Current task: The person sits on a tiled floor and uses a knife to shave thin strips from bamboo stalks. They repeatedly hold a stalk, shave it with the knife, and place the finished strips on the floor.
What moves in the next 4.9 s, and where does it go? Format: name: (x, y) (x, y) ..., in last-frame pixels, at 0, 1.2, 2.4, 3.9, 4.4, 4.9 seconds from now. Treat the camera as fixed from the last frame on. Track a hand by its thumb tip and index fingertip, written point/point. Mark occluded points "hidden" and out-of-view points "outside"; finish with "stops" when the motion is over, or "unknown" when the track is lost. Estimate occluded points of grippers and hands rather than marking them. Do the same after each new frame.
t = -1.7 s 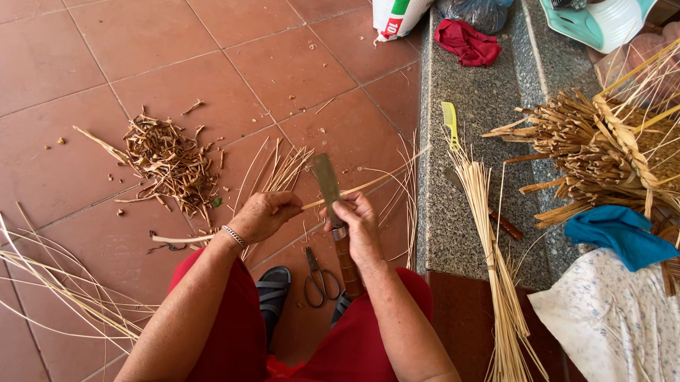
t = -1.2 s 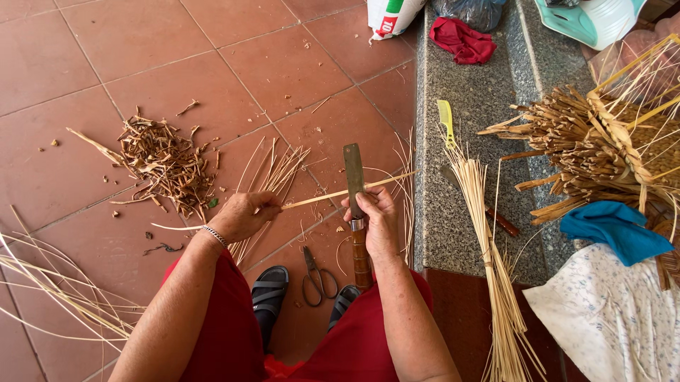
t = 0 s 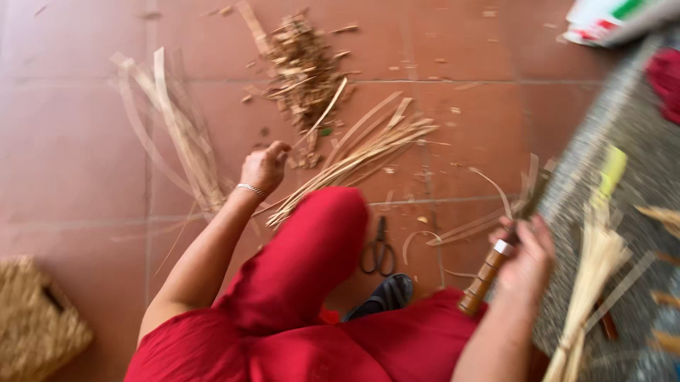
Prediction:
knife with wooden handle: (507, 238) (465, 202) (468, 248) (459, 238) (446, 235) (448, 236)
thin bamboo strip: hidden hidden (623, 213) (509, 208) stops
left hand: (285, 150)/(287, 144) (289, 166)/(289, 163) (429, 212)/(431, 204) (426, 213)/(423, 208) (429, 210)/(425, 205) (422, 211)/(420, 206)
right hand: (523, 225)/(535, 215) (473, 181)/(476, 172) (479, 230)/(484, 207) (469, 216)/(471, 212) (453, 216)/(454, 211) (457, 215)/(457, 209)

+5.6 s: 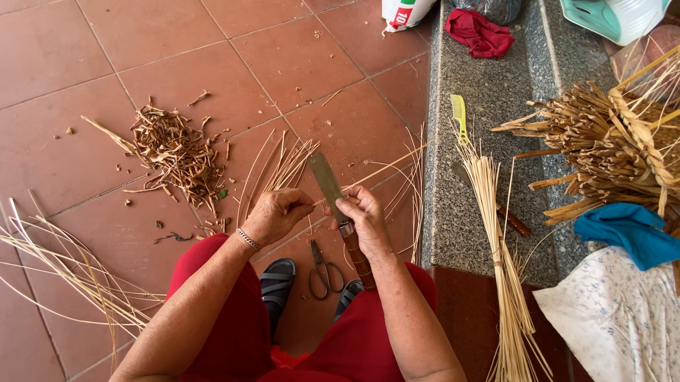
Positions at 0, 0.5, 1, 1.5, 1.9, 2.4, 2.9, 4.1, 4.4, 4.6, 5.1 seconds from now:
knife with wooden handle: (343, 220) (367, 211) (358, 211) (361, 213) (369, 212) (366, 212) (363, 211) (357, 215) (373, 210) (374, 210) (380, 215)
thin bamboo strip: (380, 171) (379, 181) (371, 181) (339, 191) (327, 193) (331, 194) (301, 198) (305, 200) (272, 200) (325, 194) (328, 203)
left hand: (311, 209)/(311, 205) (292, 211)/(290, 206) (296, 207)/(293, 195) (293, 201)/(292, 198) (284, 204)/(282, 200) (290, 206)/(290, 203) (298, 202)/(296, 198) (301, 205)/(300, 201) (309, 223)/(307, 191) (310, 350)/(347, 303) (336, 366)/(367, 300)
right hand: (339, 200)/(340, 196) (368, 191)/(369, 187) (360, 190)/(362, 188) (364, 190)/(364, 187) (372, 189)/(374, 186) (368, 189)/(370, 186) (364, 186)/(365, 183) (358, 188)/(359, 185) (375, 183)/(375, 182) (378, 183)/(378, 182) (383, 189)/(384, 186)

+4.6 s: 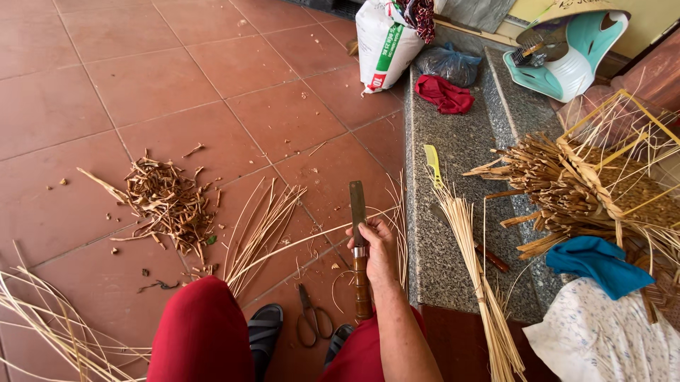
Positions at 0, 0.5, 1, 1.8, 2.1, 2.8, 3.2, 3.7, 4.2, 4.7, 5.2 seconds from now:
knife with wooden handle: (359, 249) (365, 254) (380, 254) (380, 260) (377, 263) (343, 250) (355, 246) (383, 249) (343, 257) (336, 250) (346, 245)
thin bamboo strip: (313, 236) (316, 244) (340, 242) (352, 244) (351, 245) (311, 232) (284, 239) (241, 208) (280, 193) (310, 203) (362, 216)
left hand: (303, 376)/(336, 329) (327, 380)/(354, 320) outside/(323, 320) outside outside (315, 233)/(315, 228) (288, 239)/(290, 234) (261, 203)/(258, 201) (239, 193)/(243, 190) (255, 199)/(262, 198) (290, 217)/(294, 222)
right hand: (361, 225)/(362, 223) (366, 230)/(367, 227) (383, 236)/(382, 235) (386, 240)/(387, 238) (383, 240)/(382, 238) (344, 229)/(343, 225) (358, 222)/(358, 220) (391, 222)/(390, 218) (343, 234)/(334, 220) (338, 225)/(330, 211) (346, 218)/(340, 219)

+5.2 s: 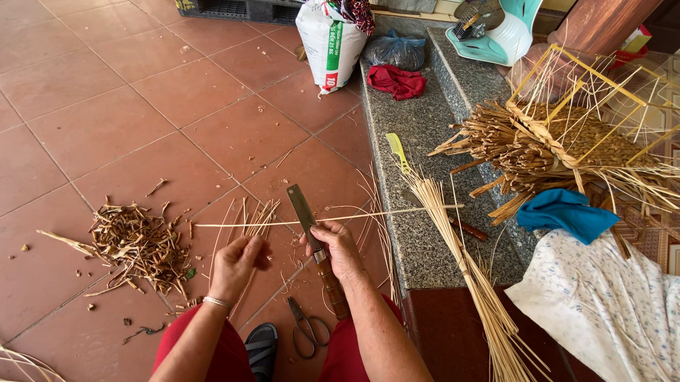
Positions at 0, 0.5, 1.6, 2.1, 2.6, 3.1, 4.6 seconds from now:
knife with wooden handle: (318, 251) (314, 256) (306, 262) (328, 249) (302, 269) (325, 254) (376, 235)
thin bamboo strip: (327, 220) (282, 240) (288, 241) (269, 250) (258, 264) (251, 265) (201, 266)
left hand: (257, 237)/(264, 241) (279, 247)/(279, 239) (282, 248)/(282, 243) (262, 254)/(261, 252) (273, 257)/(276, 252) (266, 261)/(268, 257) (220, 261)/(221, 257)
right hand: (312, 226)/(306, 228) (306, 237)/(299, 221) (300, 241)/(300, 235) (325, 228)/(324, 225) (296, 249)/(299, 242) (321, 234)/(320, 231) (377, 212)/(376, 209)

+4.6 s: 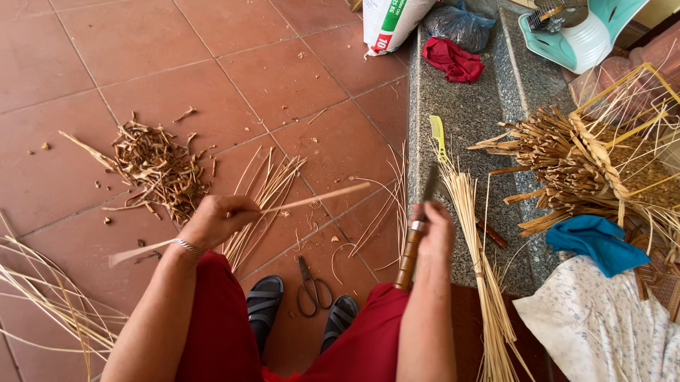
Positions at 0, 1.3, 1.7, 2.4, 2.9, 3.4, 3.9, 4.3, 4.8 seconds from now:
knife with wooden handle: (418, 225) (378, 231) (384, 229) (354, 234) (339, 247) (375, 231) (334, 247) (359, 235) (337, 244)
thin bamboo strip: (242, 215) (260, 231) (266, 226) (289, 217) (318, 212) (346, 208) (342, 209) (357, 207) (365, 201)
left hand: (262, 215)/(263, 211) (291, 224)/(293, 220) (285, 225)/(288, 219) (295, 219)/(296, 213) (299, 223)/(302, 219) (287, 228)/(293, 229) (306, 229)/(307, 230) (292, 231)/(294, 234) (304, 229)/(308, 228)
right hand: (425, 203)/(425, 198) (377, 207)/(378, 200) (387, 206)/(388, 197) (352, 213)/(349, 207) (335, 228)/(331, 214) (373, 211)/(372, 203) (329, 227)/(326, 222) (359, 214)/(358, 210) (335, 224)/(334, 218)

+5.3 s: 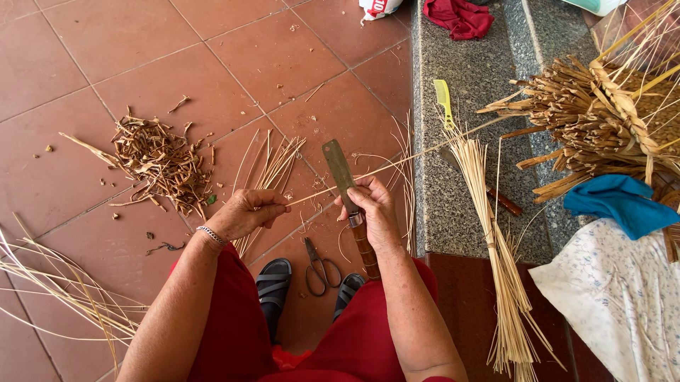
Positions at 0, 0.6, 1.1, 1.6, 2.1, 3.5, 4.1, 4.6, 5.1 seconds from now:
knife with wooden handle: (353, 210) (330, 218) (366, 205) (360, 206) (398, 204) (396, 177) (382, 182) (337, 221) (379, 210)
thin bamboo strip: (377, 171) (356, 176) (332, 186) (298, 198) (263, 202) hidden hidden hidden hidden
thin bamboo strip: hidden hidden hidden hidden hidden hidden (229, 205) (382, 113) (431, 141)
left hand: (283, 210)/(287, 212) (298, 205)/(300, 201) (282, 205)/(284, 202) (283, 206)/(284, 201) (250, 209)/(251, 204) (180, 254)/(184, 254) (215, 235)/(216, 237) (284, 192)/(282, 187) (310, 216)/(311, 214)
right hand: (351, 189)/(351, 185) (328, 197)/(330, 192) (367, 181)/(367, 178) (360, 182)/(360, 179) (402, 181)/(404, 176) (399, 159)/(393, 151) (383, 161)/(380, 155) (333, 205)/(326, 183) (377, 189)/(374, 176)

